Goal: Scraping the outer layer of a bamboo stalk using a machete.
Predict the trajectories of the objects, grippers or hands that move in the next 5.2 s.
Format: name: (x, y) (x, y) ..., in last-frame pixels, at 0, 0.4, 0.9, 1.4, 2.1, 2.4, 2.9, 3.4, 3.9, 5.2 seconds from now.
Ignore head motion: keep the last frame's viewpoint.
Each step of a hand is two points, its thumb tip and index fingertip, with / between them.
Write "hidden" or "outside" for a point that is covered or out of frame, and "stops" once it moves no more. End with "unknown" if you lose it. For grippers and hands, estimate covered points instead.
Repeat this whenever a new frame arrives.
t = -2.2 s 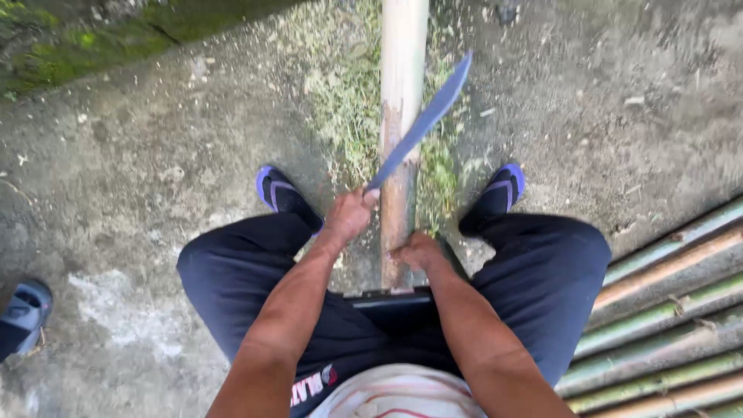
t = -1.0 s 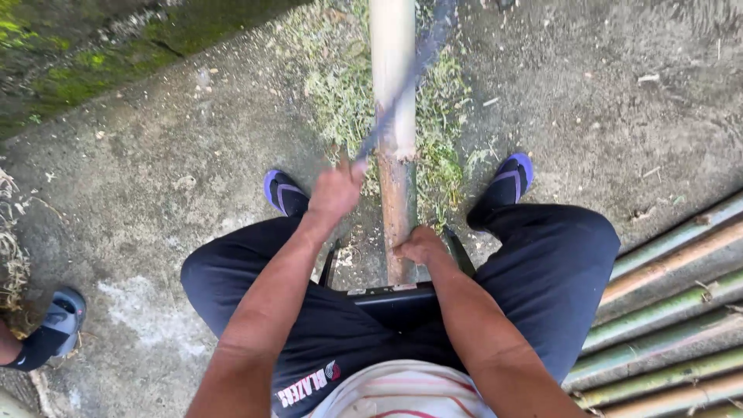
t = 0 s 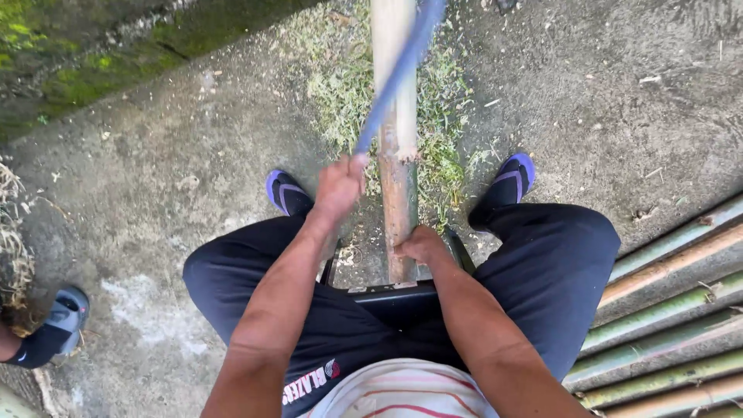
machete with wooden handle: (383, 104) (376, 106) (355, 107) (385, 115) (371, 106) (393, 140) (383, 118) (366, 111) (401, 145) (407, 140)
left hand: (364, 168)/(359, 179) (365, 160)/(364, 173) (360, 167)/(359, 177) (368, 168)/(358, 175) (366, 160)/(362, 164) (368, 183)/(359, 186) (367, 167)/(363, 176) (368, 165)/(365, 173) (372, 184)/(365, 186) (376, 185)/(371, 195)

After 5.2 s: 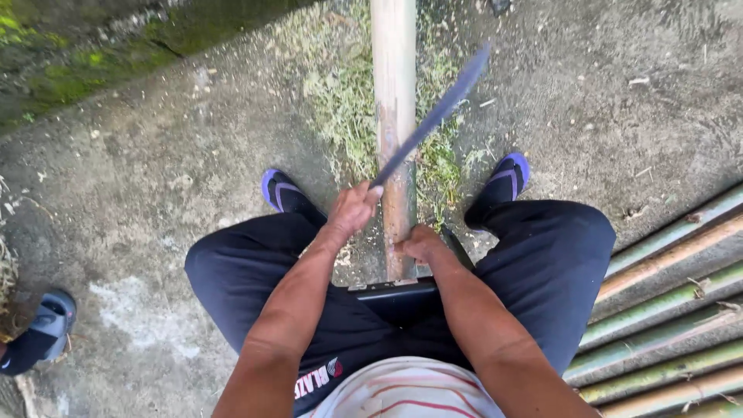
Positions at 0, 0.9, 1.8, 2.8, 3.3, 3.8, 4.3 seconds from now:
machete with wooden handle: (410, 145) (393, 117) (383, 109) (401, 148) (396, 128) (389, 127) (404, 157)
left hand: (379, 189)/(374, 199) (378, 173)/(368, 173) (379, 164)/(367, 161) (377, 192)/(367, 191) (379, 183)/(370, 188) (378, 181)/(368, 183) (379, 192)/(370, 196)

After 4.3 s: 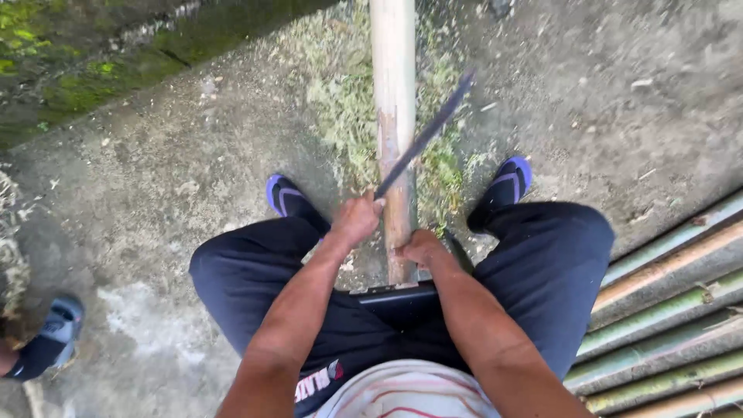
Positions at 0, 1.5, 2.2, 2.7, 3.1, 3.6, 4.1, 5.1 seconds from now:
machete with wooden handle: (406, 159) (397, 159) (403, 120) (402, 120) (399, 115) (400, 164) (412, 172) (400, 120)
left hand: (382, 194)/(373, 198) (380, 187)/(374, 187) (391, 172)/(382, 171) (390, 173)/(381, 173) (389, 172)/(380, 171) (386, 189)/(378, 188) (389, 204)/(385, 204) (390, 185)/(382, 183)

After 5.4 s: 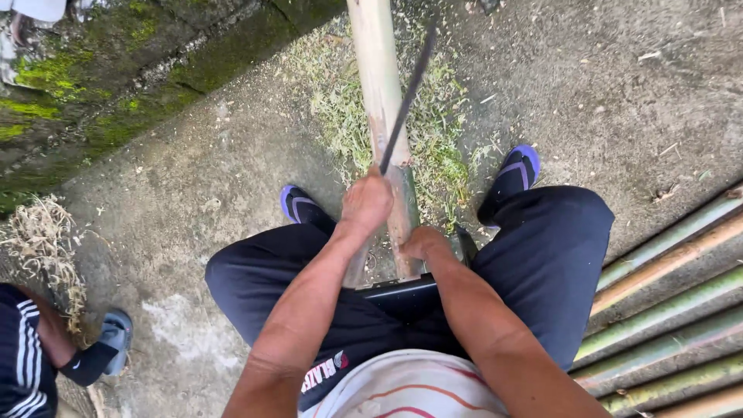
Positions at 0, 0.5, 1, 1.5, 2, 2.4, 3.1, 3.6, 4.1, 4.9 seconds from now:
machete with wooden handle: (395, 137) (385, 117) (398, 163) (401, 148) (388, 119) (377, 109) (397, 144) (377, 106) (393, 142) (329, 181)
left hand: (380, 185)/(377, 182) (382, 175)/(376, 172) (389, 190)/(379, 191) (387, 190)/(382, 187) (383, 171)/(377, 170) (380, 176)/(371, 175) (384, 189)/(379, 188) (384, 162)/(378, 165) (383, 188)/(377, 186) (355, 214)/(370, 219)
right hand: (397, 251)/(414, 245) (398, 251)/(417, 244) (397, 248)/(417, 241) (398, 251)/(416, 241) (397, 253)/(415, 246) (398, 255)/(417, 248) (397, 254)/(415, 246) (399, 253)/(417, 246) (397, 251)/(417, 244) (390, 340)/(391, 291)

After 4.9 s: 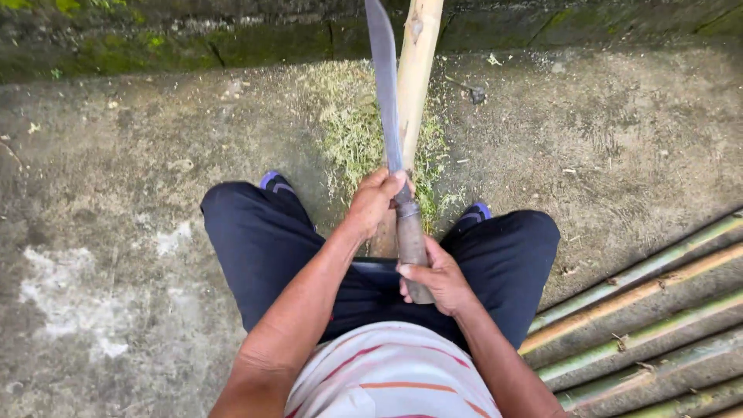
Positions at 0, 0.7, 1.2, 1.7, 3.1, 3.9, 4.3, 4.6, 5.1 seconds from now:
machete with wooden handle: (391, 139) (325, 157) (281, 94) (303, 147) (309, 136) (315, 138) (319, 141) stops
left hand: (397, 171)/(404, 180) (309, 107)/(314, 128) (297, 102)/(288, 107) (314, 150)/(302, 163) (332, 157)/(334, 163) stops
right hand: (402, 269)/(403, 240) (377, 293)/(377, 253) (365, 210)/(374, 179) (396, 212)/(403, 193) (404, 188)/(403, 187) (432, 118)/(435, 116) (385, 87)/(422, 67) (395, 40)/(411, 11) (356, 151)/(367, 144)

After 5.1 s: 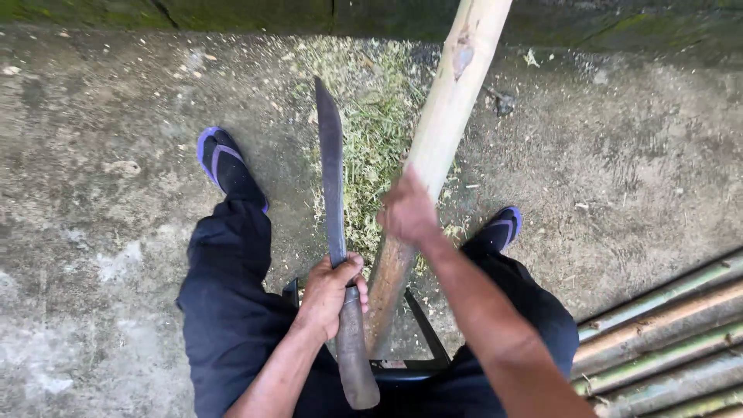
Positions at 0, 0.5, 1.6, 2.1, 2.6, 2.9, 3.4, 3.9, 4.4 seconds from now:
machete with wooden handle: (336, 232) (345, 246) (382, 219) (423, 223) (418, 206) (418, 215) (417, 241) (423, 244) (426, 233)
pale scraped bamboo stalk: (426, 172) (426, 172) (426, 172) (426, 172) (405, 202) (403, 200) (410, 197) (415, 203) (415, 205)
left hand: (360, 259)/(359, 262) (366, 271)/(364, 275) (380, 271)/(379, 281) (389, 264)/(381, 266) (396, 251)/(378, 250) (392, 253)/(378, 249) (386, 275)/(375, 267) (393, 275)/(375, 274) (395, 261)/(379, 261)
right hand: (379, 213)/(394, 199) (444, 174)/(444, 177) (452, 273)/(453, 260) (396, 309)/(412, 302) (366, 317)/(380, 316) (369, 319)/(381, 316) (374, 322)/(389, 316) (375, 322)/(401, 296) (378, 318)/(406, 296)

